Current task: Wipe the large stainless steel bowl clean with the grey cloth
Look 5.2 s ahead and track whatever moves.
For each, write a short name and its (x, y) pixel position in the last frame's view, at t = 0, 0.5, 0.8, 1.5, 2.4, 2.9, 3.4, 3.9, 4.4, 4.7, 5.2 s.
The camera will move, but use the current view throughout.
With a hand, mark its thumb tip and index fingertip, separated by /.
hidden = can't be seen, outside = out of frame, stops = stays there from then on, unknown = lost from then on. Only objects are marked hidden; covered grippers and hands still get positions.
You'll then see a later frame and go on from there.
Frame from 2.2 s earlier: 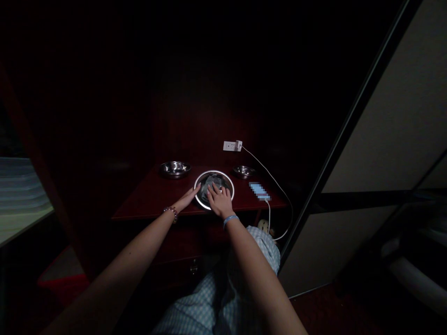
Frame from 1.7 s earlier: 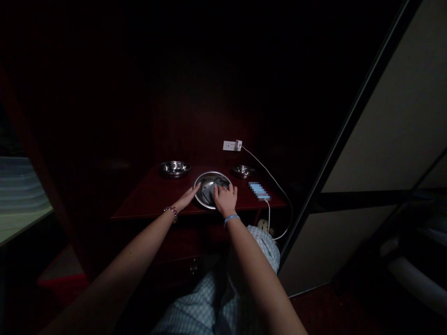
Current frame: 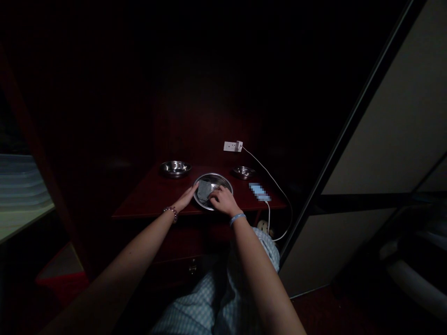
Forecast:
grey cloth: (205, 190) (204, 190) (205, 187) (211, 183) (214, 188) (209, 196) (202, 195) (200, 198) (200, 195) (202, 194) (208, 193)
right hand: (211, 197)/(208, 198) (207, 199)/(202, 197) (206, 198)/(201, 194) (209, 192)/(207, 185) (215, 189)/(218, 190) (211, 192)/(217, 195) (202, 197)/(207, 201) (199, 207)/(200, 197) (204, 200)/(201, 195) (205, 196)/(202, 195) (215, 188)/(216, 178)

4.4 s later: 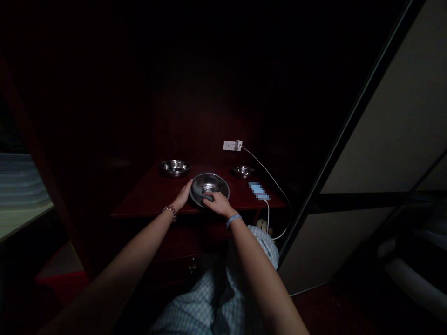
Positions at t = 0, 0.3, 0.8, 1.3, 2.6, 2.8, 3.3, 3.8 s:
grey cloth: (200, 194) (202, 193) (207, 192) (219, 191) (220, 186) stops
left hand: (194, 178)/(200, 181) (194, 178)/(200, 180) (194, 178)/(200, 181) (193, 179)/(199, 180) (190, 176)/(195, 177) (189, 176)/(196, 176) (195, 180)/(197, 178) (203, 190)/(202, 187)
right hand: (203, 199)/(200, 194) (204, 195)/(201, 194) (215, 187)/(215, 177) (232, 186)/(228, 181) (222, 183)/(222, 185) unknown

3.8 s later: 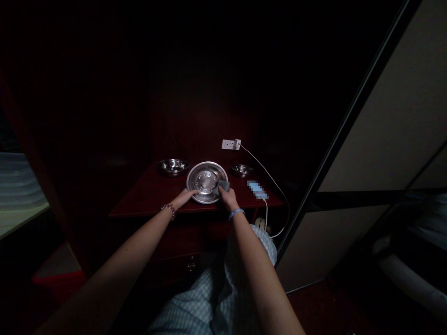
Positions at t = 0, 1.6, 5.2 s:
left hand: (201, 189)/(201, 187) (197, 182)/(198, 180) (192, 178)/(194, 177)
right hand: (217, 186)/(217, 188) (213, 188)/(214, 193) (210, 192)/(210, 194)

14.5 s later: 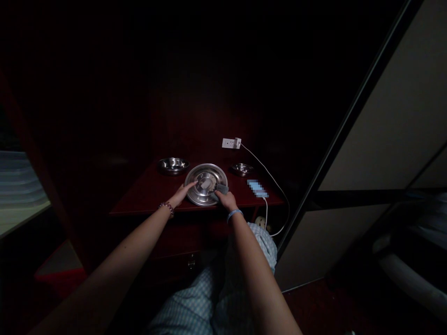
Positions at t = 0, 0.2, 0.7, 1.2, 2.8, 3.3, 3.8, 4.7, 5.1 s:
grey cloth: (221, 190) (221, 190) (219, 189) (218, 190) (218, 191) (219, 190) (223, 186) (226, 184) (227, 183)
right hand: (214, 190)/(217, 193) (214, 190)/(217, 193) (211, 189)/(214, 190) (211, 191)/(213, 192) (211, 191)/(213, 194) (213, 190)/(215, 195) (217, 185)/(219, 190) (220, 184)/(221, 186) (223, 182)/(228, 180)

